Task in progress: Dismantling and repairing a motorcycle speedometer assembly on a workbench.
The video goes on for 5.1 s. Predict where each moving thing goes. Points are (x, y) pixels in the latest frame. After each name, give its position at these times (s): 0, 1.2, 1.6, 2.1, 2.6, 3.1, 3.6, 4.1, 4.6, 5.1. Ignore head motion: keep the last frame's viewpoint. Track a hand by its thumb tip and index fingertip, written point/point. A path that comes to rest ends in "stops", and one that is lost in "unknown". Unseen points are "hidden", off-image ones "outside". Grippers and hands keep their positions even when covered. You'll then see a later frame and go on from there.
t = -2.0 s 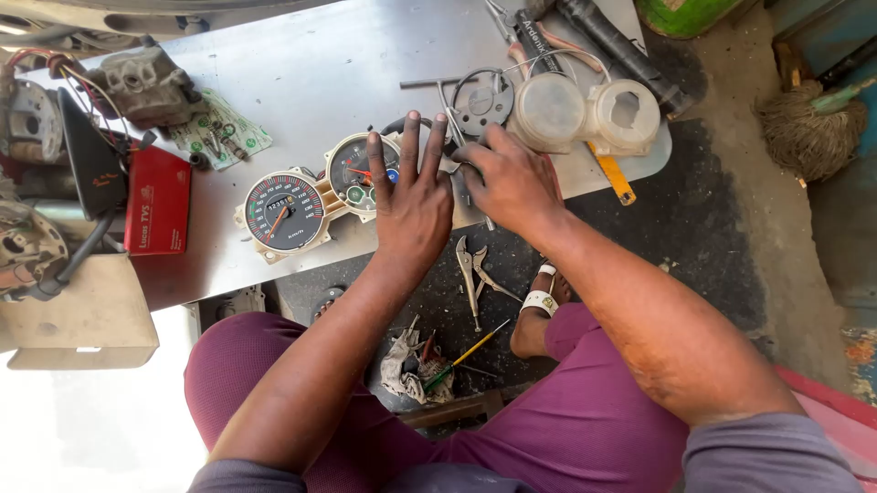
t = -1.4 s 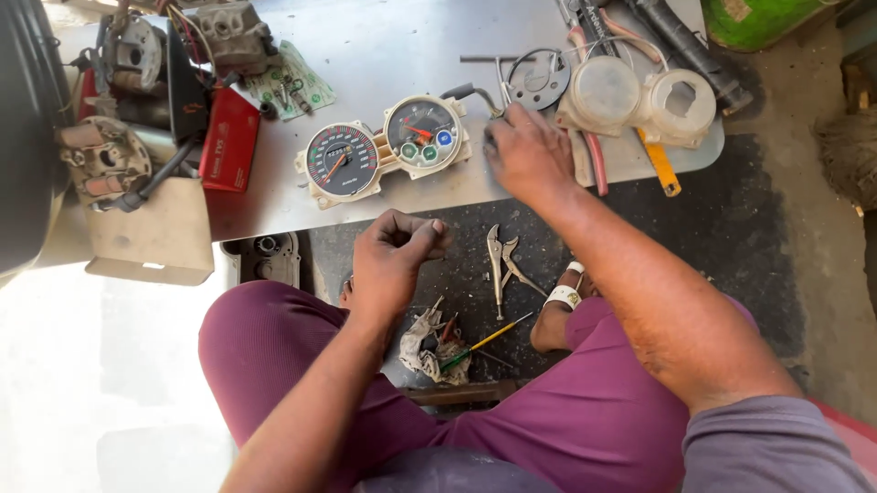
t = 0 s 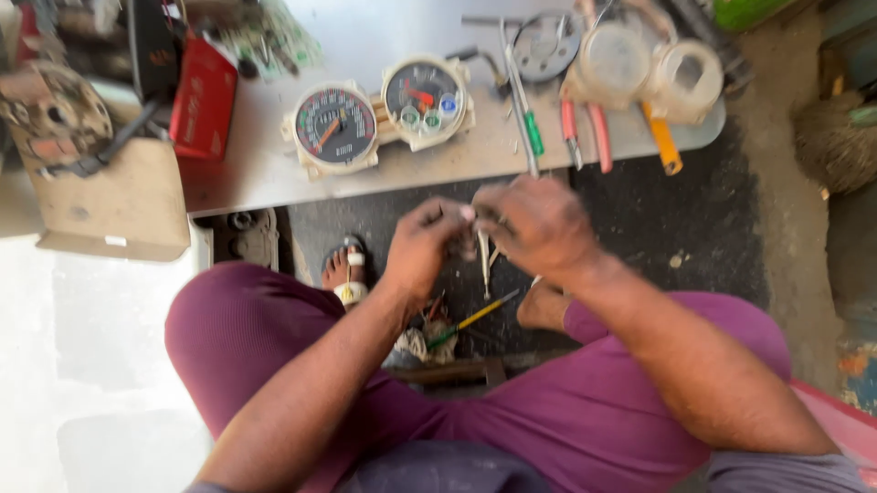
long screwdriver with green handle and yellow shaft: (471, 319) (458, 243) (461, 268) (692, 259) (638, 382) (539, 291) (508, 100) (488, 108) (475, 106) (455, 111)
left hand: (467, 213)/(469, 221) (373, 157)/(379, 163) (409, 182)/(408, 188) (355, 204)/(369, 201) (393, 202)/(414, 214) (463, 208)/(473, 218) (462, 69)/(468, 92) (430, 120)/(433, 94) (431, 117)/(423, 103) (425, 113)/(420, 102)
right hand: (479, 219)/(485, 197) (464, 267)/(453, 237) (468, 279)/(466, 257) (663, 232)/(594, 223) (557, 324)/(566, 286) (486, 240)/(502, 227) (478, 90)/(488, 72) (469, 105)/(464, 84) (461, 107)/(459, 86) (460, 107)/(449, 97)

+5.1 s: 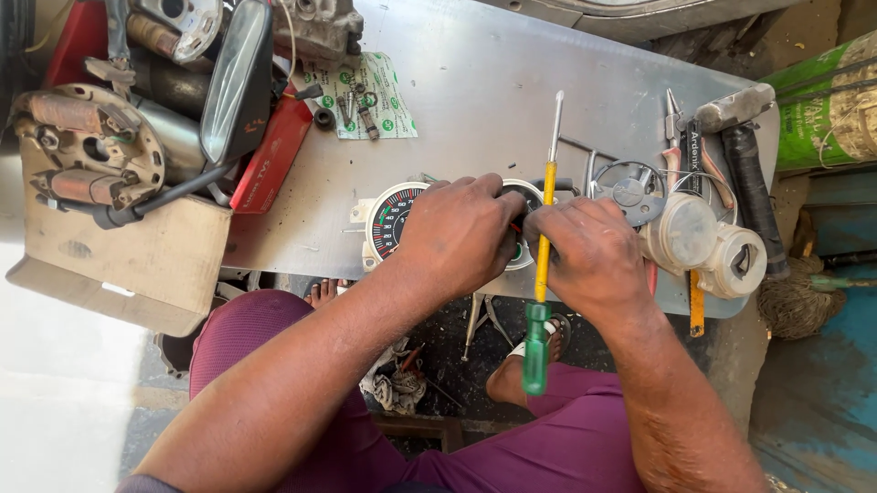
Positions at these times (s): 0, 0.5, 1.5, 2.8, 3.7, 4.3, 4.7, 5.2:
long screwdriver with green handle and yellow shaft: (543, 260) (533, 240) (545, 236) (724, 229) (683, 202) (670, 201) (690, 208) (707, 212)
left hand: (504, 235)/(501, 220) (504, 235)/(503, 219) (509, 233)/(507, 220) (515, 243)/(520, 210) (573, 240)/(556, 213) (557, 231)/(552, 207) (559, 230)/(554, 211) (566, 226)/(558, 209)
right hand: (539, 238)/(536, 234) (541, 239)/(533, 214) (549, 233)/(545, 215) (635, 225)/(669, 212) (601, 218)/(632, 196) (618, 225)/(629, 194) (620, 237)/(655, 202) (637, 237)/(659, 197)

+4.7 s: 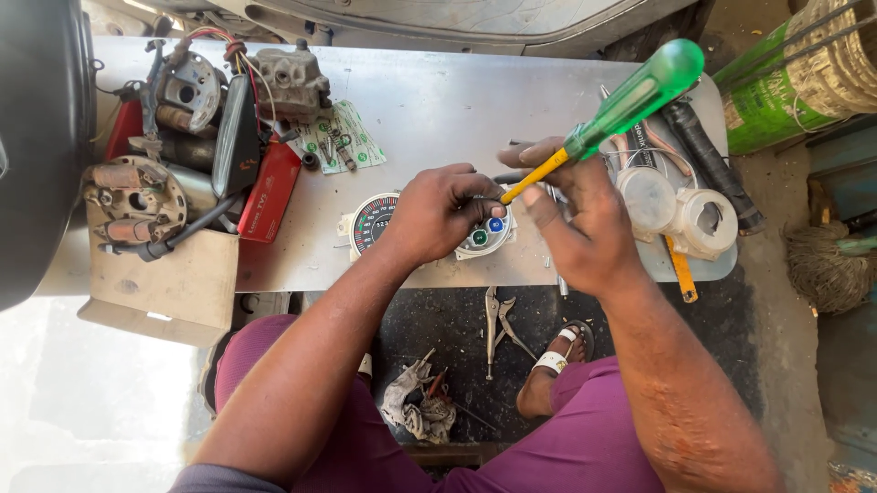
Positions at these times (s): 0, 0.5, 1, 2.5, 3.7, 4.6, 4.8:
long screwdriver with green handle and yellow shaft: (562, 156) (576, 156) (566, 155) (597, 158) (577, 150) (657, 167) (704, 191)
left hand: (502, 212)/(496, 198) (503, 206)/(499, 195) (502, 205)/(500, 188) (459, 200)/(458, 186) (385, 149)/(400, 123) (468, 170)/(458, 162) (458, 159)/(458, 154)
right hand: (521, 192)/(532, 156) (529, 188)/(538, 154) (517, 184)/(524, 154) (539, 185)/(552, 153) (534, 185)/(539, 144) (580, 175)/(588, 151) (615, 189)/(635, 168)

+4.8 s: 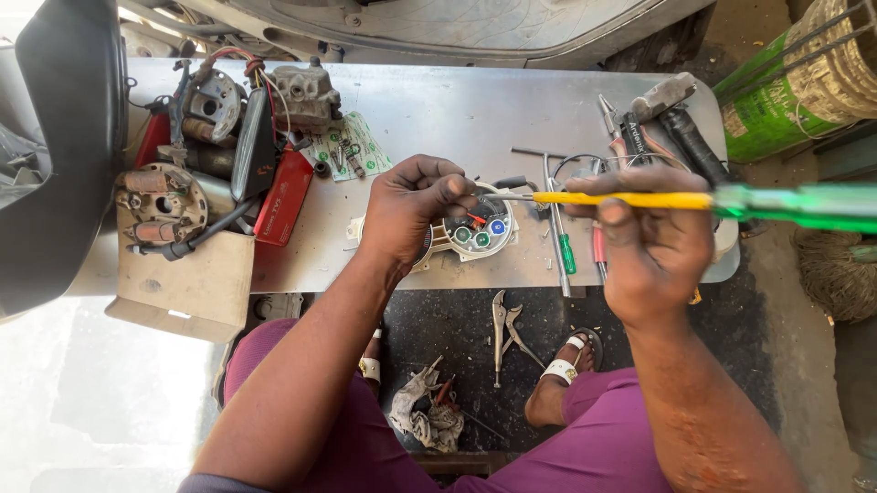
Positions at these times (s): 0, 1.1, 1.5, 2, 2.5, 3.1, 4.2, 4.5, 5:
long screwdriver with green handle and yellow shaft: (685, 200) (695, 212) (694, 179) (699, 187) (692, 197) (698, 198) (701, 201) (707, 210) (717, 216)
left hand: (458, 179)/(459, 174) (467, 189)/(474, 170) (475, 199)/(482, 184) (484, 204)/(487, 186) (477, 210)/(481, 183) (474, 210)/(479, 199) (463, 218)/(462, 214) stops
right hand: (602, 201)/(620, 181) (623, 205)/(647, 193) (634, 182)/(655, 174) (641, 186)/(662, 179) (620, 198)/(644, 182) (617, 201)/(641, 185) (625, 209)/(647, 197) (629, 216)/(651, 205) (645, 220)/(667, 210)

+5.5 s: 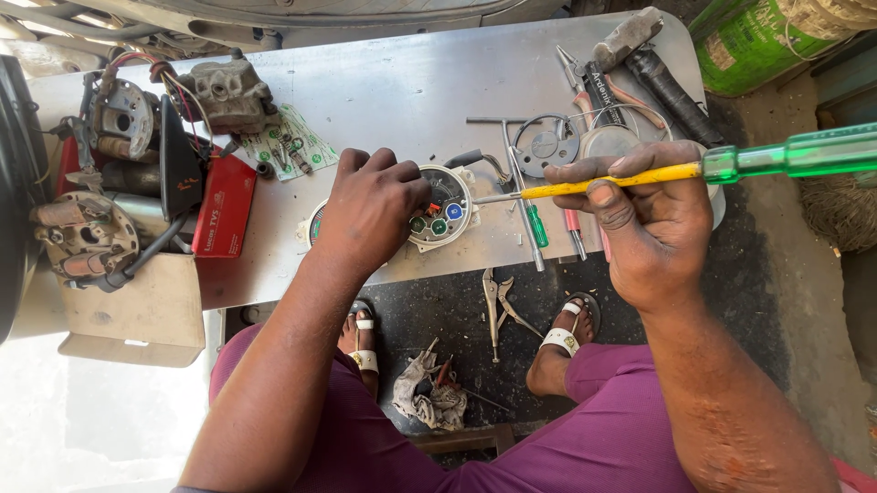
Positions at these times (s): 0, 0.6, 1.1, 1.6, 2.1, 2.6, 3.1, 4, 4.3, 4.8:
long screwdriver with green handle and yellow shaft: (682, 173) (688, 172) (658, 172) (602, 186) (556, 179) (534, 179) (498, 148) (460, 148) (441, 158) (465, 154)
left hand: (411, 203)/(416, 199) (410, 207)/(418, 210) (410, 205)/(420, 205) (415, 218)/(419, 211) (414, 214)/(416, 209) (416, 213)/(415, 208) (414, 210)/(412, 207) (427, 202)/(417, 116) (435, 219)/(400, 110) (440, 227)/(418, 128)
right hand: (597, 185)/(620, 171) (605, 183)/(630, 170) (569, 189)/(591, 169) (522, 207)/(541, 187) (491, 199)/(503, 182) (480, 199)/(486, 180) (449, 184)/(448, 142) (414, 180)/(433, 152) (420, 191)/(434, 145) (412, 185)/(431, 145)

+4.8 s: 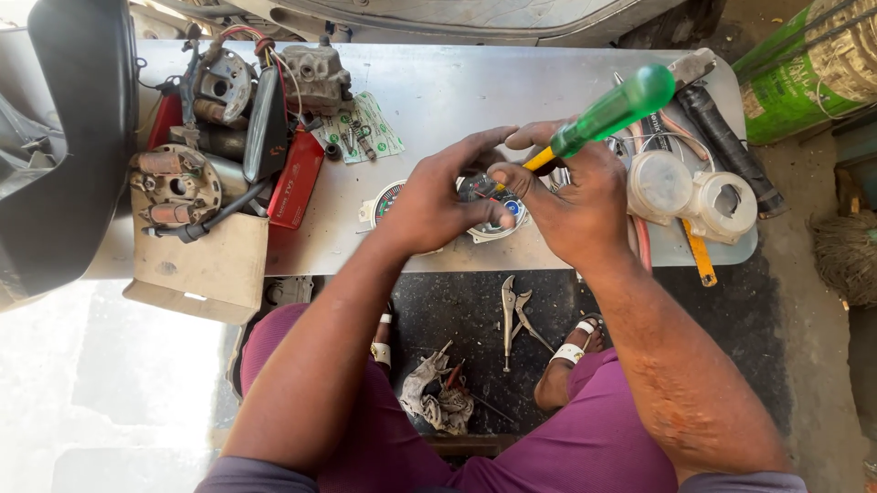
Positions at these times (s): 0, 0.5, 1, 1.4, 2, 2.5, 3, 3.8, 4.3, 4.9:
long screwdriver with green handle and yellow shaft: (552, 152) (548, 159) (558, 152) (560, 154) (564, 153) (561, 171) (551, 173) (543, 157) stops
left hand: (510, 217)/(508, 125) (503, 201)/(502, 132) (507, 192)/(506, 122) (511, 191)/(515, 112) (489, 162)/(483, 141) (501, 162)/(487, 161) (492, 158)/(484, 159) (482, 165)/(485, 164) stops
right hand: (499, 174)/(521, 141) (496, 181)/(511, 134) (509, 171)/(514, 133) (507, 175)/(533, 129) (601, 126)/(632, 63) (624, 148)/(639, 77) (584, 131)/(620, 51) (609, 115)/(625, 42) (581, 91)/(606, 37) (577, 94)/(606, 28)

